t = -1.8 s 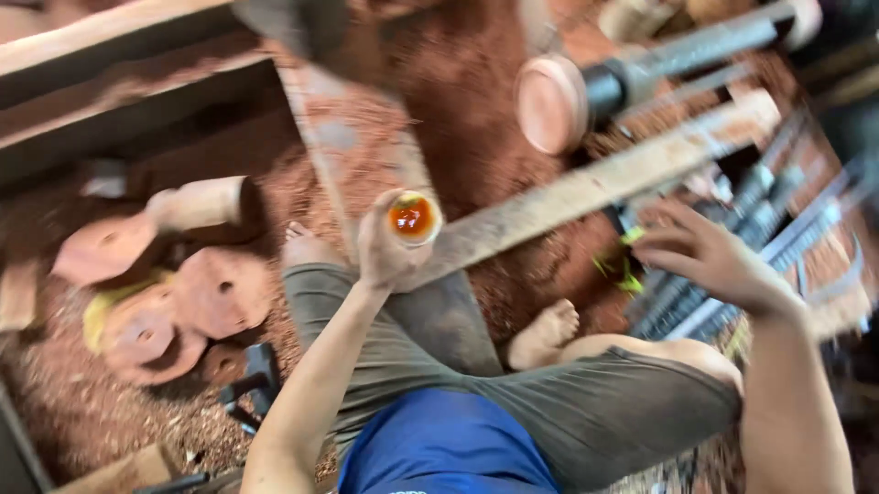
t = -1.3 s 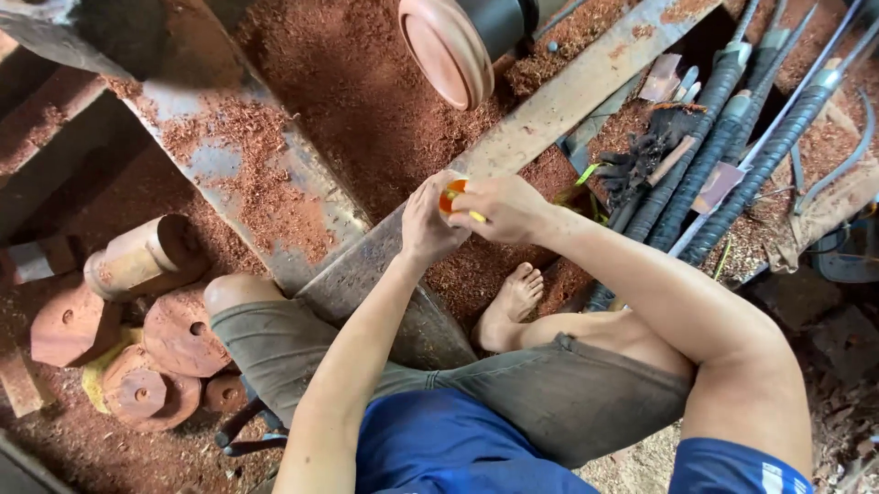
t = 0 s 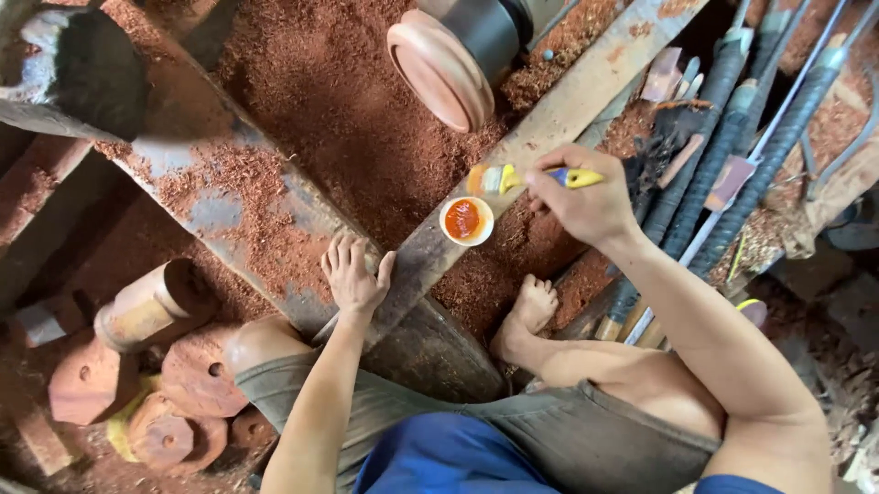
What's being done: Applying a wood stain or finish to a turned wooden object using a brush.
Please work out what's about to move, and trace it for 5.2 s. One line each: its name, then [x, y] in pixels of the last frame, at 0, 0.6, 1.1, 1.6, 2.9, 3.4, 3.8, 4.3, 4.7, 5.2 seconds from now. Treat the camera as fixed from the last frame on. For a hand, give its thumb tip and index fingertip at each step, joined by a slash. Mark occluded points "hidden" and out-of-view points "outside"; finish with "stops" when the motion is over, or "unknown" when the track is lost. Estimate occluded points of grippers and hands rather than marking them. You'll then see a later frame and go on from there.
yellow-handled paintbrush: [529, 178] [512, 119] [504, 124] [481, 157] [490, 144] [503, 141] [510, 136] [521, 165] [474, 223] [471, 223]
left hand: [391, 253]/[364, 238] [390, 249]/[367, 243] [392, 245]/[370, 241] [395, 246]/[373, 245] [399, 249]/[379, 251] [399, 248]/[380, 250] [400, 249]/[381, 251] [412, 263]/[381, 237] [416, 265]/[383, 232] [487, 236]/[451, 188]
right hand: [531, 174]/[529, 174] [513, 111]/[512, 120] [504, 118]/[505, 126] [482, 161]/[484, 161] [489, 146]/[490, 147] [510, 154]/[502, 145] [518, 148]/[509, 139] [520, 169]/[512, 159] [473, 231]/[470, 222] [464, 222]/[466, 215]

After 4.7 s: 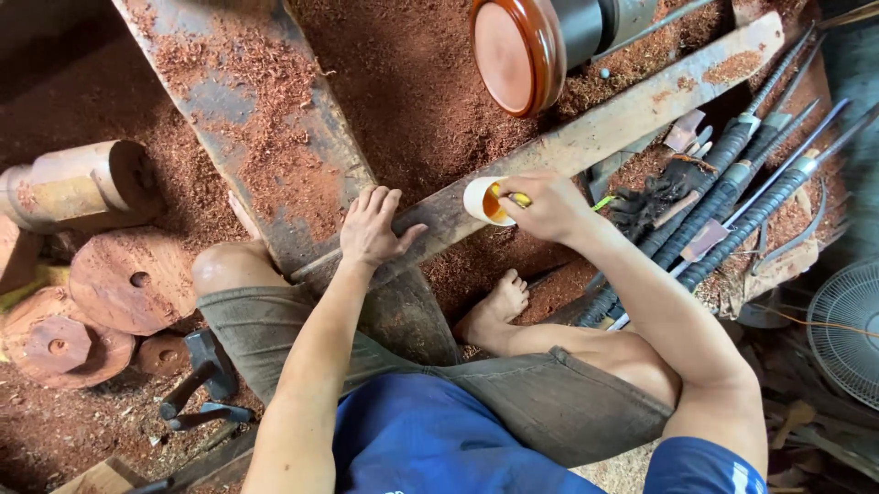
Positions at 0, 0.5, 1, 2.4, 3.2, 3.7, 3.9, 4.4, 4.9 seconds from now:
small white plastic cup: [489, 200] [494, 192] [383, 146] [356, 110] stops
yellow-handled paintbrush: [511, 196] [514, 194] [515, 87] [481, 88] [483, 98] [488, 98] [485, 101] [491, 99] [482, 55]
left hand: [423, 229]/[395, 188] [503, 216]/[483, 159] [400, 172]/[372, 115] [386, 142]/[339, 89] stops
right hand: [509, 203]/[507, 194] [508, 191]/[510, 185] [508, 92]/[512, 91] [478, 103]/[486, 101] [480, 106]/[488, 101] [483, 103]/[491, 99] [480, 105]/[488, 103] [483, 102]/[495, 100] [479, 67]/[487, 69]

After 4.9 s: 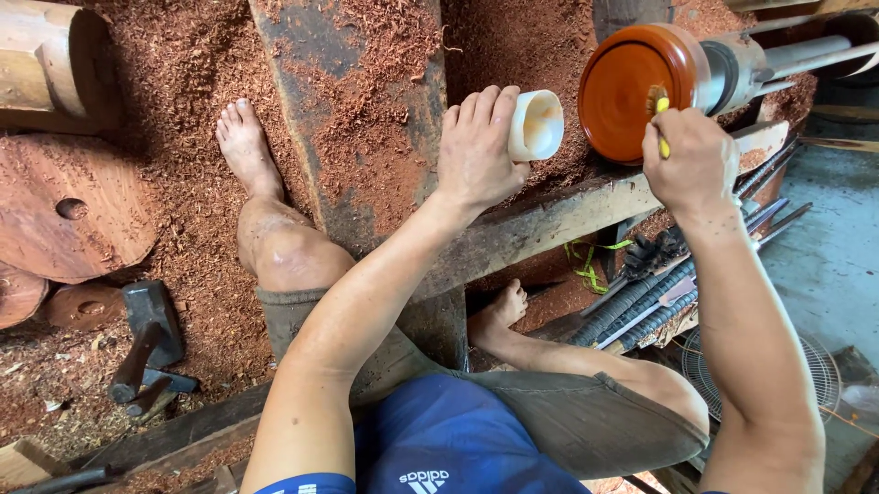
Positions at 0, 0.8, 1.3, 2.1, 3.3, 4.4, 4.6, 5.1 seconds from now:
small white plastic cup: [534, 126] [523, 132] [517, 133] [500, 135] [537, 185] [517, 146] [519, 143] [525, 142]
yellow-handled paintbrush: [661, 119] [666, 148] [638, 142] hidden [630, 224] [664, 174] [642, 149] [638, 130]
left hand: [517, 162]/[510, 85] [512, 168]/[505, 93] [505, 168]/[501, 93] [500, 163]/[494, 100] [536, 207]/[552, 151] [494, 173]/[507, 108] [494, 171]/[506, 101] [496, 172]/[510, 99]
right hand: [651, 129]/[656, 134] [654, 157]/[658, 159] [618, 161]/[624, 157] outside [619, 233]/[626, 225] [655, 178]/[664, 174] [635, 150]/[646, 154] [632, 130]/[645, 141]

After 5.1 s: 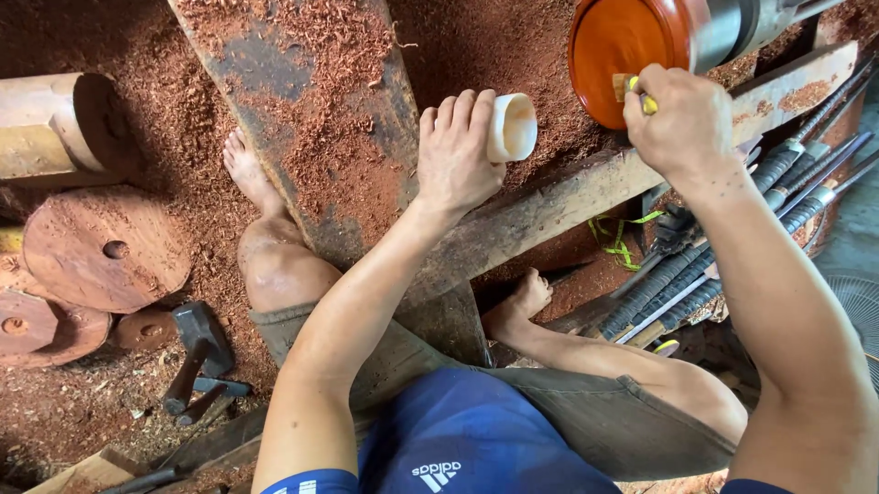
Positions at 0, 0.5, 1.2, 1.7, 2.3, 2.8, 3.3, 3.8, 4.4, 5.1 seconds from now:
small white plastic cup: [511, 128] [512, 126] [511, 126] [510, 124] [501, 132] [506, 216] [529, 263] [525, 278] [535, 280] [536, 272]
yellow-handled paintbrush: [636, 92] [640, 71] [609, 78] [608, 105] [717, 142] [715, 110] [676, 175] [701, 119] [682, 182] [731, 114]
left hand: [488, 163]/[484, 87] [491, 162]/[486, 87] [494, 164]/[485, 86] [494, 160]/[486, 84] [489, 167]/[480, 95] [508, 237]/[494, 181] [542, 274]/[527, 235] [533, 294]/[520, 256] [543, 292]/[535, 255] [541, 286]/[531, 247]
right hand: [628, 93]/[646, 102] [639, 72]/[651, 84] [607, 74]/[619, 83] [603, 96]/[615, 99] [710, 172]/[713, 164] [714, 128]/[714, 123] [677, 188]/[672, 177] [697, 146]/[695, 147] [673, 205]/[677, 197] [729, 125]/[730, 128]

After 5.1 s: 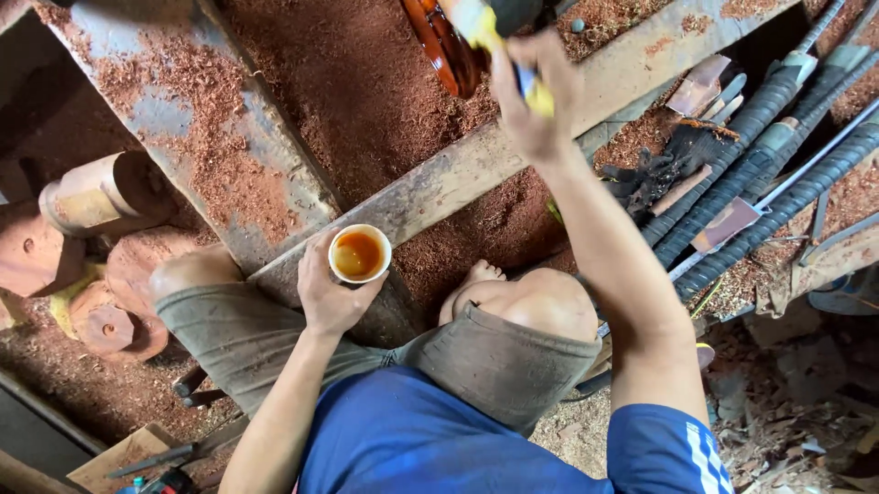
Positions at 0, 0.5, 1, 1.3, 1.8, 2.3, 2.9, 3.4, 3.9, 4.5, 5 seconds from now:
small white plastic cup: [358, 255] [346, 262] [343, 257] [340, 259] [346, 262] [349, 261] [338, 267] [342, 271] [334, 297] [360, 293] [369, 266]
yellow-handled paintbrush: [501, 55] [487, 27] [534, 92] outside [503, 90] outside [423, 109] [350, 288] [349, 280] [371, 276] [381, 253]
round turned wooden workpiece: [442, 44] [442, 44] [442, 44] [442, 44] [442, 44] [442, 44] [442, 44] [442, 44] [442, 44] [461, 48] [456, 27]
left hand: [379, 270]/[335, 231] [369, 272]/[325, 237] [365, 269]/[320, 233] [362, 271]/[317, 234] [368, 271]/[323, 236] [367, 273]/[325, 238] [357, 279]/[313, 243] [363, 281]/[311, 249] [359, 303]/[310, 277] [381, 299]/[340, 270] [395, 279]/[353, 241]
right hand: [505, 67]/[511, 70] [493, 50]/[492, 55] [533, 64]/[543, 82] outside [505, 69]/[516, 90] outside [422, 119]/[425, 109] [351, 286]/[351, 273] [523, 113]/[501, 87] outside outside

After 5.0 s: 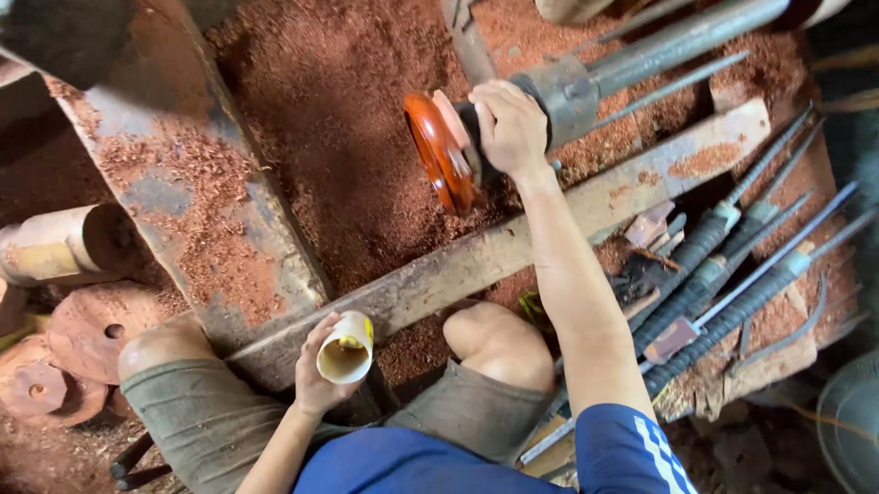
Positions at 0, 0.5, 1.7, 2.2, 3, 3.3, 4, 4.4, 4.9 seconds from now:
small white plastic cup: [345, 350] [396, 333] [388, 301] [366, 294] [344, 304] [340, 303] [337, 308] stops
yellow-handled paintbrush: [357, 338] [413, 317] [402, 352] [489, 179] [468, 97] [496, 218] [494, 172] [512, 198] [508, 205]
left hand: [368, 362]/[332, 327] [416, 342]/[384, 305] [408, 318]/[375, 281] [383, 307]/[344, 270] [367, 317]/[331, 280] [364, 319]/[330, 279] stops
right hand: [477, 110]/[474, 111] [444, 350]/[439, 279] [400, 362]/[404, 353] [519, 189]/[514, 181] [473, 94]/[475, 116] [509, 229]/[501, 227] [501, 161]/[496, 177] [519, 194]/[518, 198] [518, 209]/[517, 208]

